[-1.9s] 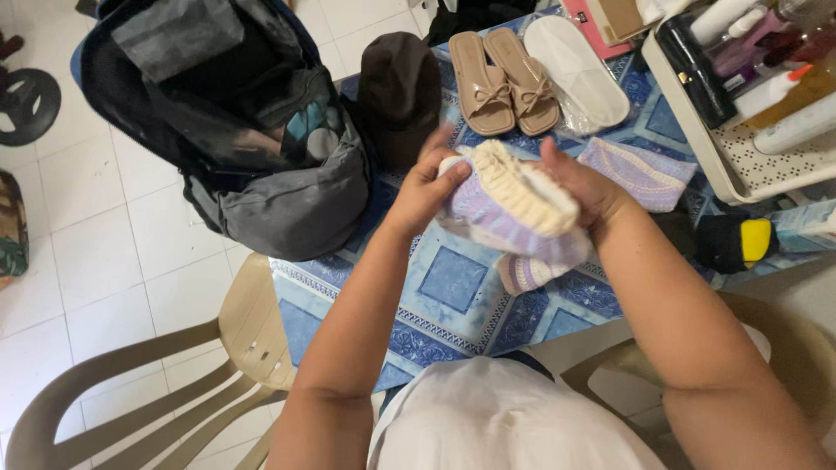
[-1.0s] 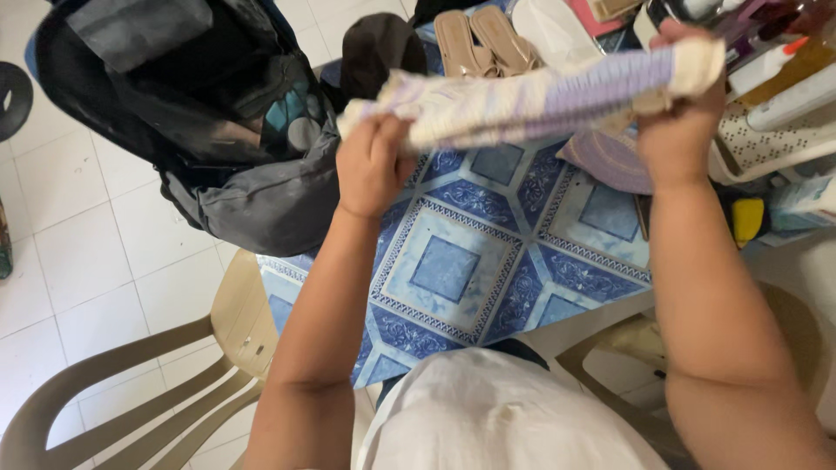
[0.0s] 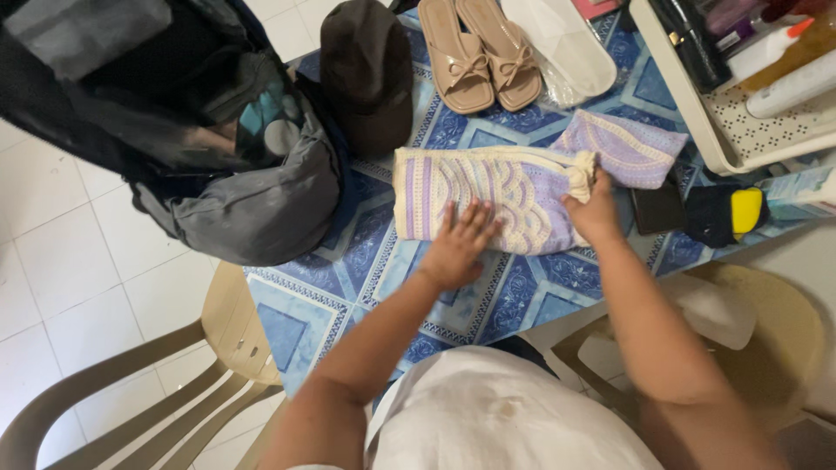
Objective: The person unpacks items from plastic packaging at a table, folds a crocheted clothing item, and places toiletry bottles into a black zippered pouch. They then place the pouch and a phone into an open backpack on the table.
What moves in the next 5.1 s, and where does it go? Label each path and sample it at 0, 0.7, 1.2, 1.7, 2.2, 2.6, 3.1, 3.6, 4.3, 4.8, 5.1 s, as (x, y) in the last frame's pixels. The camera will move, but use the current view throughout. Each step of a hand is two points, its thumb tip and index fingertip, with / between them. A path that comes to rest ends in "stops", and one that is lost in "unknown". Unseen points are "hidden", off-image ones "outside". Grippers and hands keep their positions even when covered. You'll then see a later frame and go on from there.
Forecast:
lavender and cream scallop-patterned crochet shorts: (494, 198) (487, 161) (477, 178) (508, 153) (496, 156) (495, 172) stops
lavender striped crochet top: (624, 146) (624, 146) (624, 146) (633, 129) (628, 89) (460, 184) (395, 248) (382, 253) (403, 272) (391, 257) (391, 261)
left hand: (479, 262)/(499, 213) (438, 168)/(458, 152) (484, 228)/(467, 191) (502, 202)/(497, 159) (504, 246)/(515, 201) (442, 195)/(443, 174) (357, 248)/(353, 239) (371, 258)/(370, 236) (399, 271)/(377, 236) (403, 274)/(396, 244) (399, 271)/(360, 240)
right hand: (564, 197)/(596, 167) (529, 183)/(512, 177) (501, 203)/(517, 198) (604, 181)/(625, 144) (629, 125)/(637, 106) (497, 186)/(494, 173) (462, 225)/(461, 223) (398, 275)/(410, 234) (442, 246)/(436, 228) (409, 288)/(398, 257) (411, 288)/(400, 254)

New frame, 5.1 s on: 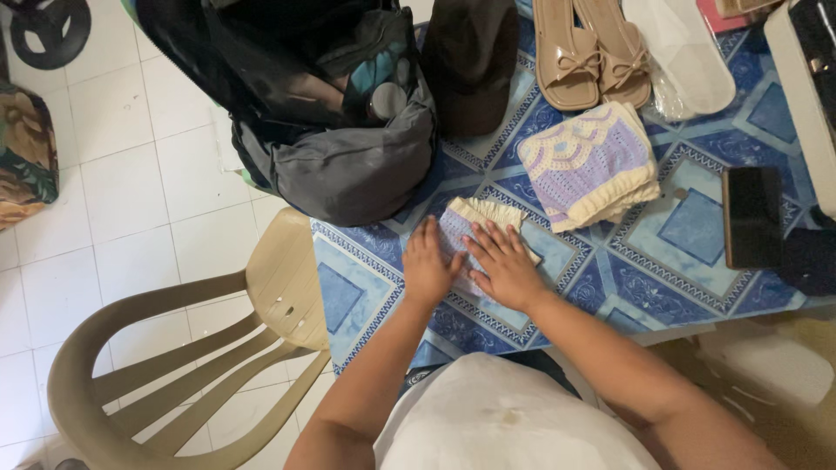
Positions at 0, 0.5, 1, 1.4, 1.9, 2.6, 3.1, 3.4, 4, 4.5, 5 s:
lavender and cream scallop-patterned crochet shorts: (589, 164) (589, 164) (589, 164) (639, 179) (659, 190) (732, 180) (764, 165) (751, 182) (735, 175) (749, 174) (749, 174)
lavender striped crochet top: (481, 238) (501, 194) (575, 148) (576, 146) (594, 157) (685, 137) (729, 112) (717, 131) (727, 125) stops
black smartphone: (754, 217) (754, 217) (754, 217) (754, 217) (754, 217) (765, 190) (723, 228) (742, 228) (746, 239) stops
left hand: (462, 252)/(429, 214) (484, 227)/(490, 189) (542, 196)/(523, 165) (576, 169)/(524, 153) (600, 176)/(550, 157) (687, 154)/(641, 124) (736, 127)/(680, 103) (725, 153)/(664, 127) (707, 160)/(648, 130) (535, 169)/(559, 123) (348, 191)/(336, 173)
right hand: (471, 271)/(467, 235) (550, 225)/(529, 207) (616, 160)/(654, 127) (686, 177)/(704, 155) (656, 219)/(664, 210) (716, 205)/(783, 166) (695, 258)/(708, 202) (715, 247)/(694, 218) (729, 198)/(755, 161) (560, 173)/(571, 129) (392, 166)/(371, 125)

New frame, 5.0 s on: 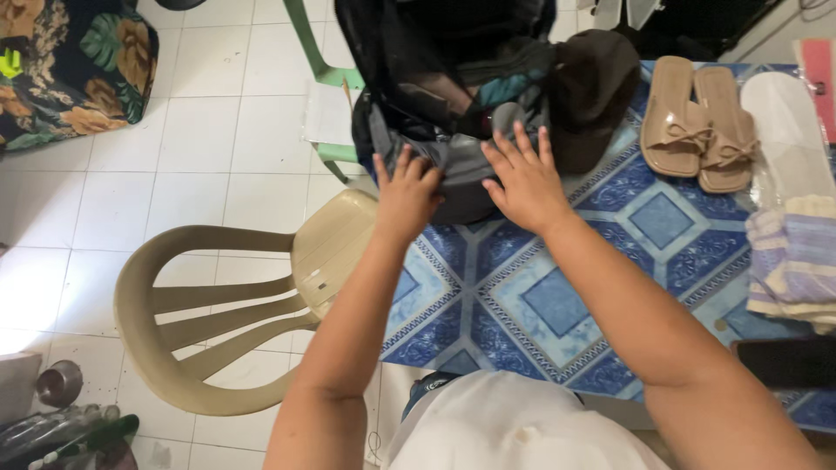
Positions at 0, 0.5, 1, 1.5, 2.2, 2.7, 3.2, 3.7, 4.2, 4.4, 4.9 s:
black mesh zippered pouch: (464, 91) (464, 91) (464, 91) (468, 92) (510, 53) (659, 222) (652, 225) (631, 237) (677, 203) (684, 207) (682, 231)
peach pink cosmetic tube: (441, 94) (441, 94) (441, 94) (441, 94) (431, 71) (583, 242) (603, 237) (595, 251) (640, 216) (638, 220) hidden
left hand: (440, 194)/(436, 174) (436, 202)/(443, 195) (445, 196)/(445, 190) (415, 80)/(390, 56) (365, 51)/(342, 66) (544, 204)/(520, 183) (557, 192)/(546, 180) (584, 241)/(542, 206) (616, 170)/(611, 162) (590, 176)/(580, 167) (797, 301)/(808, 279)
right hand: (489, 185)/(486, 143) (495, 197)/(488, 165) (485, 200)/(491, 170) (527, 85)/(553, 65) outside (817, 178)/outside (774, 241)/(797, 226) (681, 264)/(694, 233) (762, 213)/(762, 213) (778, 226)/(788, 214) (780, 282)/(813, 254)

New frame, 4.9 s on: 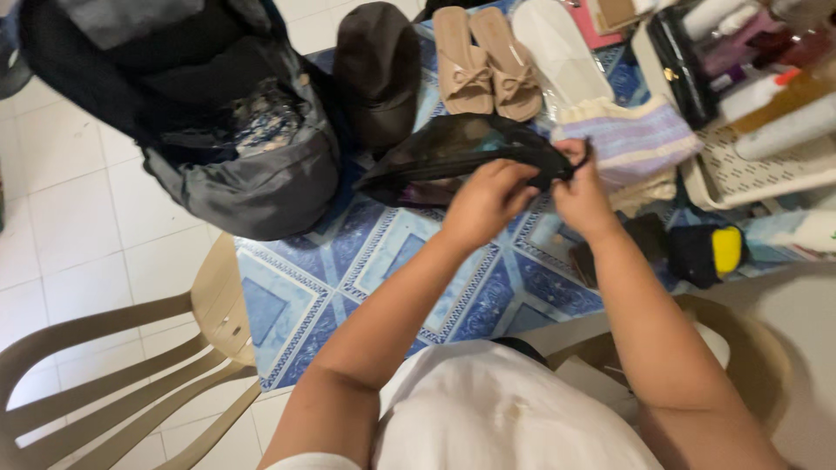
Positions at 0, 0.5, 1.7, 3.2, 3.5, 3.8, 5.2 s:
black mesh zippered pouch: (457, 163) (452, 169) (440, 193) (415, 221) (413, 218) (410, 219) (431, 241)
peach pink cosmetic tube: hidden hidden (400, 203) (442, 258) (442, 258) (443, 264) (557, 208)
left hand: (535, 191)/(533, 169) (530, 185)/(514, 182) (404, 283)/(417, 245) (429, 235)/(413, 204) (466, 279)/(455, 241) (474, 284)/(452, 238) (468, 254)/(465, 214)
right hand: (553, 176)/(560, 144) (567, 186)/(565, 176) (507, 200)/(515, 189) (478, 230)/(470, 229) (487, 236)/(479, 233) (480, 246)/(470, 242) (592, 166)/(596, 171)

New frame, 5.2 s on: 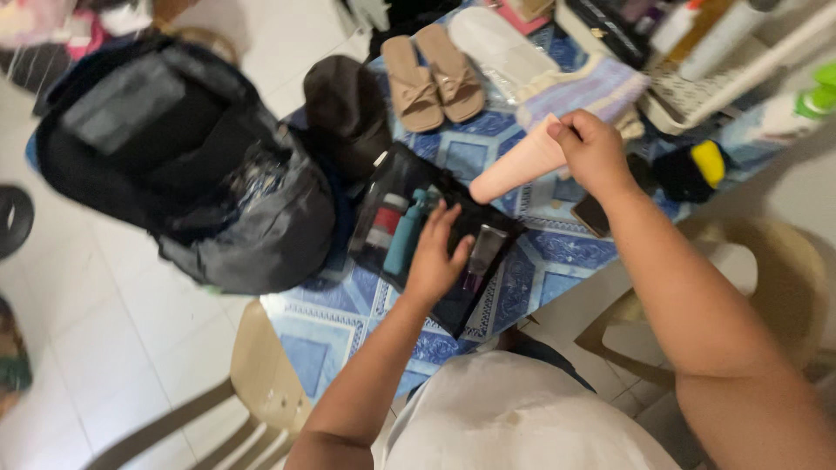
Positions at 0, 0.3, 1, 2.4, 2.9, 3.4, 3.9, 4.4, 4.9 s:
black mesh zippered pouch: (434, 239) (425, 210) stops
peach pink cosmetic tube: (522, 161) (549, 120) (716, 81) (776, 53) (793, 44) (776, 43) (768, 54) (755, 61) (744, 67)
spray bottle with green trigger: (777, 120) (777, 120) (777, 120) (777, 120) (750, 131) (761, 144) (744, 139) (771, 139) (771, 139)
left hand: (470, 240)/(456, 205) (495, 179)/(485, 149) (608, 150)/(605, 124) (721, 71)/(720, 59) (744, 60)/(744, 43) (738, 49)/(733, 41) (737, 57)/(726, 47) (718, 48)/(710, 34) (699, 73)/(699, 62)
right hand: (553, 129)/(558, 132) (602, 93)/(598, 91) (666, 117)/(679, 94) (768, 54)/(782, 50) (808, 99)/outside (828, 112)/outside (798, 77)/(827, 39) (772, 38)/(779, 32) (748, 29)/(758, 15)

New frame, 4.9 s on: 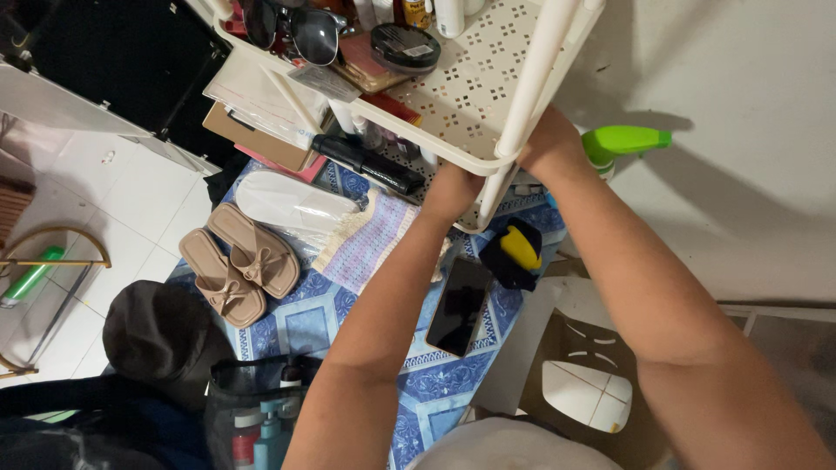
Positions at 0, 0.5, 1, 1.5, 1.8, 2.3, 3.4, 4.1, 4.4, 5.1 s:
black mesh zippered pouch: (259, 415) (259, 415) (259, 415) (259, 415) (311, 416) (308, 416) outside stops
brown bottle with white label: hidden hidden hidden hidden hidden hidden (290, 363) (353, 335) (525, 257) (541, 19)
left hand: (483, 168)/(481, 154) (478, 173)/(481, 160) (439, 234)/(449, 204) (282, 395)/(286, 376) (264, 447)/(256, 424) (306, 458)/(264, 429) (263, 401)/(270, 372) (323, 364)/(354, 341) (397, 275)/(432, 260) (452, 57)/(465, 48)
right hand: (497, 129)/(505, 104) (514, 144)/(522, 105) (535, 221)/(554, 205) (333, 374)/(320, 364) (339, 377)/(327, 368) (363, 349)/(354, 343) (300, 353)/(293, 322) (361, 347)/(365, 301) (540, 270)/(597, 225) (537, 23)/outside

